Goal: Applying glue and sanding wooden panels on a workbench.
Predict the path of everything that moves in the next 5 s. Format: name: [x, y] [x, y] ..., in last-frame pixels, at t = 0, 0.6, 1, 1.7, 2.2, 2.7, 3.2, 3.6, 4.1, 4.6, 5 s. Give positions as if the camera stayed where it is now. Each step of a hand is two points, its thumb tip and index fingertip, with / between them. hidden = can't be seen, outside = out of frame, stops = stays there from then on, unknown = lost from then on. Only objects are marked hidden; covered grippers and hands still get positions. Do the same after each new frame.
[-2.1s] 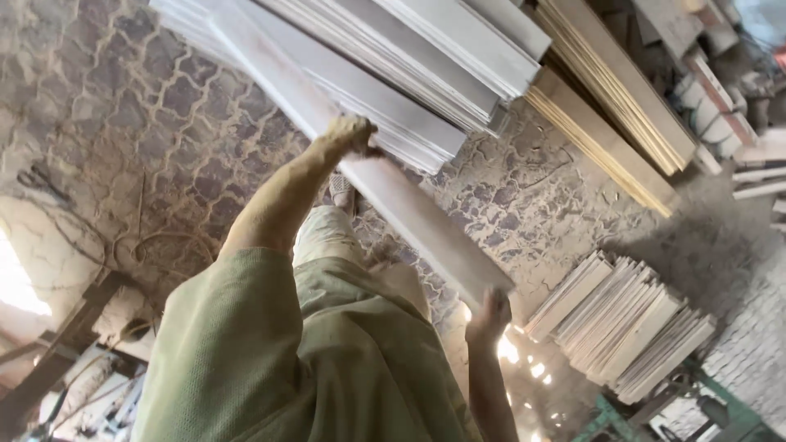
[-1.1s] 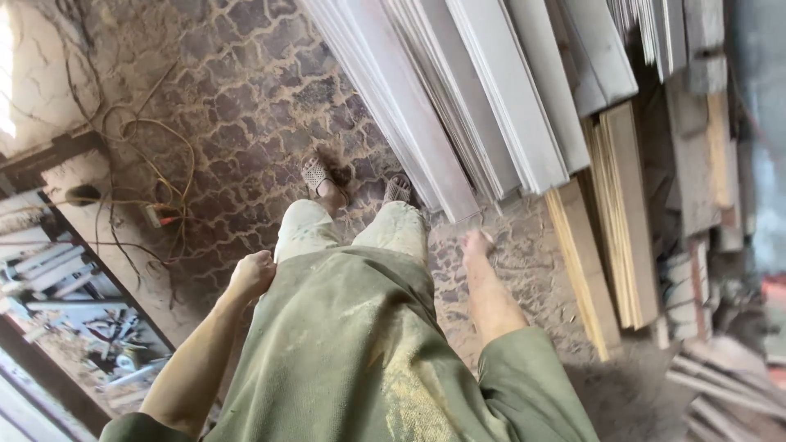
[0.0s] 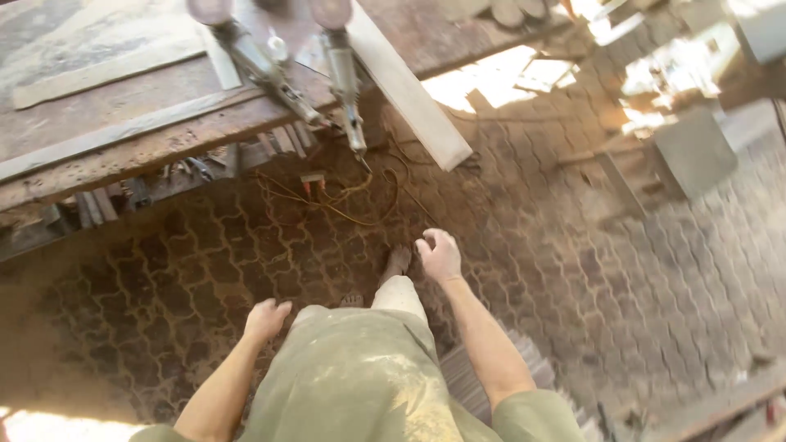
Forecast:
long pale wooden panel: [395, 76] [344, 76] [387, 81] [15, 271] [19, 229] [28, 259] [75, 265] [84, 271] [99, 272] [142, 254] [142, 254]
olive disc sander with yellow-rimmed pad: [255, 59] [255, 59] [255, 59] [255, 59] [255, 59] [255, 59] [255, 59] [255, 59] [255, 59] [255, 59] [231, 136]
olive disc sander with reddish disc: [343, 71] [343, 71] [343, 71] [289, 155] [349, 138] [351, 129] stops
left hand: [290, 309]/[281, 317] [283, 312]/[273, 321] [298, 302]/[292, 316] outside/[7, 263] outside [66, 253]/[19, 262] [117, 251]/[113, 257] [71, 275]/[85, 285] [94, 272]/[87, 262] [98, 269]/[90, 289] [100, 336]/[94, 337]
right hand: [422, 245]/[428, 236] [423, 150]/[432, 173] [499, 189]/[507, 205] [321, 255]/[330, 244] [351, 167]/[366, 134] [335, 167]/[347, 141] [223, 284]/[243, 267] [155, 272]/[159, 242] [147, 273]/[164, 251] [246, 213]/[261, 192] [269, 163]/[281, 132]

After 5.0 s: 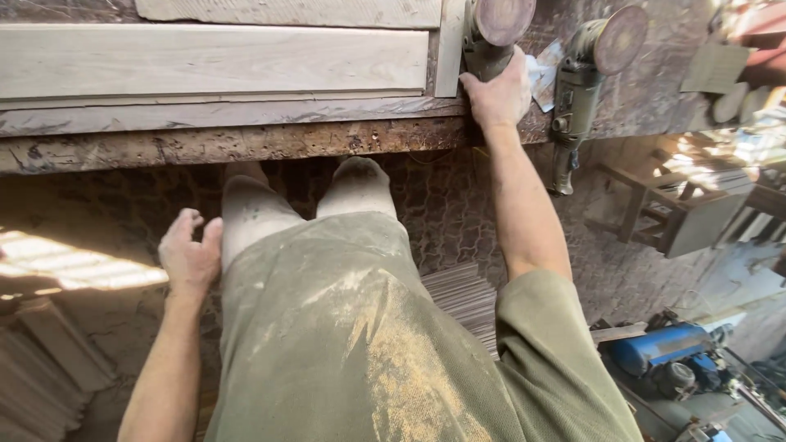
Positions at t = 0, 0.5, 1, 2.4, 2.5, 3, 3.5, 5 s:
olive disc sander with yellow-rimmed pad: [494, 68] [533, 76] stops
small white glue bottle: [532, 67] [532, 67] [551, 72] [388, 135] [384, 129] [354, 69] [354, 83] [400, 86]
left hand: [217, 221]/[200, 213] [323, 206]/[301, 187] [397, 178]/[380, 156] [402, 141]/[392, 121] [397, 139]/[389, 116] [370, 83]/[366, 68] [362, 96]/[353, 86] [405, 100]/[387, 91]
right hand: [468, 78]/[512, 49] [496, 88]/[517, 76] [532, 74]/[550, 66] [457, 81]/[457, 87] [445, 75]/[447, 79] [398, 121]/[439, 83] [379, 114]/[421, 79] [390, 138]/[420, 103]

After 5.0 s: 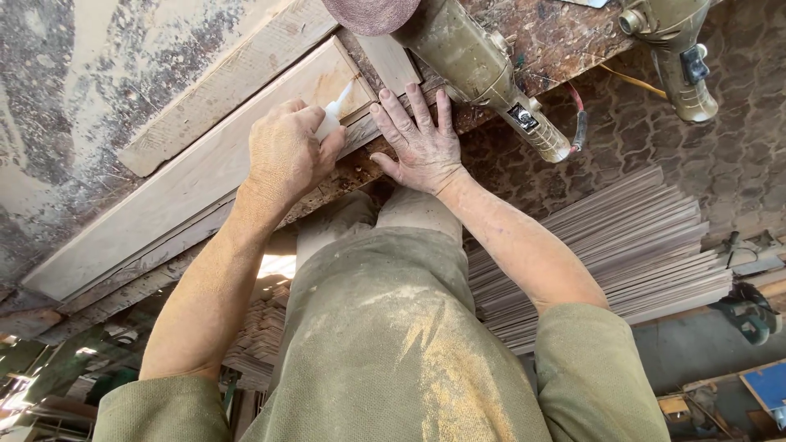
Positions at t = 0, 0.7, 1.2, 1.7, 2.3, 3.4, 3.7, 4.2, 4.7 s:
olive disc sander with yellow-rimmed pad: [464, 55] [464, 55] [464, 55] [464, 55] [464, 55] [464, 55] [464, 55] [464, 55] [380, 161]
small white glue bottle: [328, 118] [311, 127] [321, 124] [274, 168] [221, 218] outside outside outside outside
left hand: [340, 131]/[318, 132] [321, 136]/[306, 142] [336, 130]/[320, 134] [298, 165]/[283, 173] [263, 204]/[248, 196] [397, 188]/[376, 181] [384, 228]/[374, 232] [361, 239]/[356, 235] [323, 282]/[324, 274]
right hand: [373, 150]/[372, 106] [370, 150]/[372, 102] [372, 152]/[372, 107] [364, 157]/[362, 114] [363, 181]/[383, 122] outside outside [451, 70]/outside [373, 173]/[375, 128]

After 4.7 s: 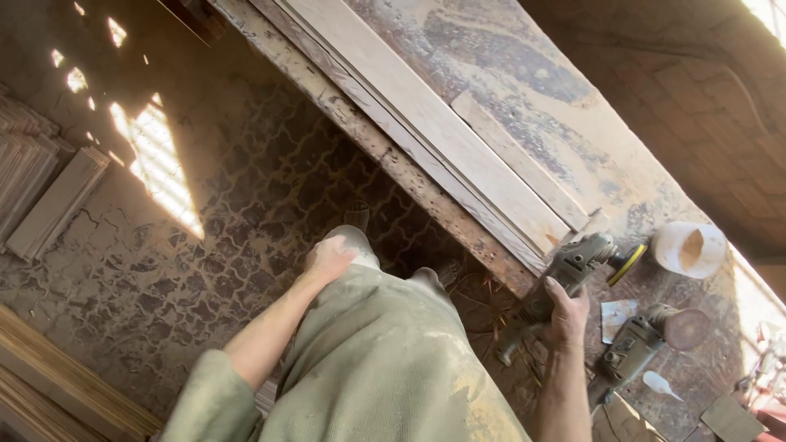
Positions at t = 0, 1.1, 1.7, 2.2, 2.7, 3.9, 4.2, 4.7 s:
olive disc sander with yellow-rimmed pad: [559, 282] [419, 228] [492, 264] [485, 249] [445, 234] [488, 246] [475, 243] [460, 204]
left hand: [354, 249]/[346, 246] [393, 287]/[376, 303] [449, 295]/[432, 302] [444, 290]/[425, 300] [417, 282]/[399, 304] [440, 285]/[424, 288] [433, 287]/[414, 294] [419, 237]/[395, 247]
right hand: [543, 279]/[560, 273] [402, 241]/[415, 223] [482, 263]/[490, 255] [471, 255]/[480, 248] [432, 248]/[441, 238] [467, 248]/[477, 242] [454, 248]/[466, 240] [437, 202]/[445, 197]

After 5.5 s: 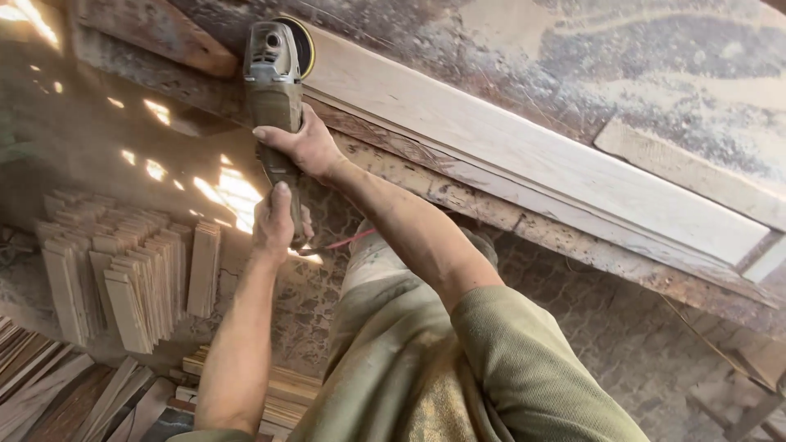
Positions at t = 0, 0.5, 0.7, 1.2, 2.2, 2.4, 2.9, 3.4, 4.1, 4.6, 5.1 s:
olive disc sander with yellow-rimmed pad: [275, 110] [529, 192] [637, 239] [558, 209] [431, 175] [546, 210] [617, 249] [337, 140] [392, 187] [677, 344] [655, 363]
left hand: [285, 180]/[309, 212] [488, 256]/[459, 269] [577, 282]/[547, 282] [511, 260]/[478, 250] [396, 242]/[378, 261] [498, 268]/[463, 266] [572, 295]/[533, 277] [318, 215]/[310, 235] [373, 260]/[372, 286] [629, 393]/[584, 365] [581, 393]/[562, 367]
right hand: [250, 140]/[273, 120] [509, 209]/[515, 193] [621, 240]/[613, 231] [535, 217]/[534, 202] [401, 197]/[415, 175] [518, 222]/[522, 207] [598, 253]/[590, 242] [312, 165]/[330, 148] [372, 228]/[381, 205] [674, 339]/[656, 322] [640, 389]/[646, 368]

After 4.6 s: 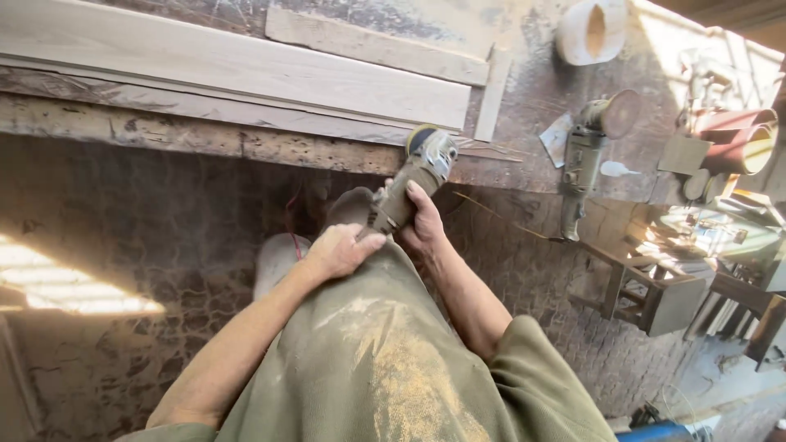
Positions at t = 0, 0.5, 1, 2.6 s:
olive disc sander with yellow-rimmed pad: [409, 187] [418, 217] [556, 243] hidden
left hand: [384, 241]/[362, 245] [387, 278]/[370, 266] [527, 318]/[516, 294] [239, 195]/[235, 201]
right hand: [405, 185]/[393, 179] [404, 240]/[408, 222] [571, 342]/[574, 310] [465, 157]/[471, 160]

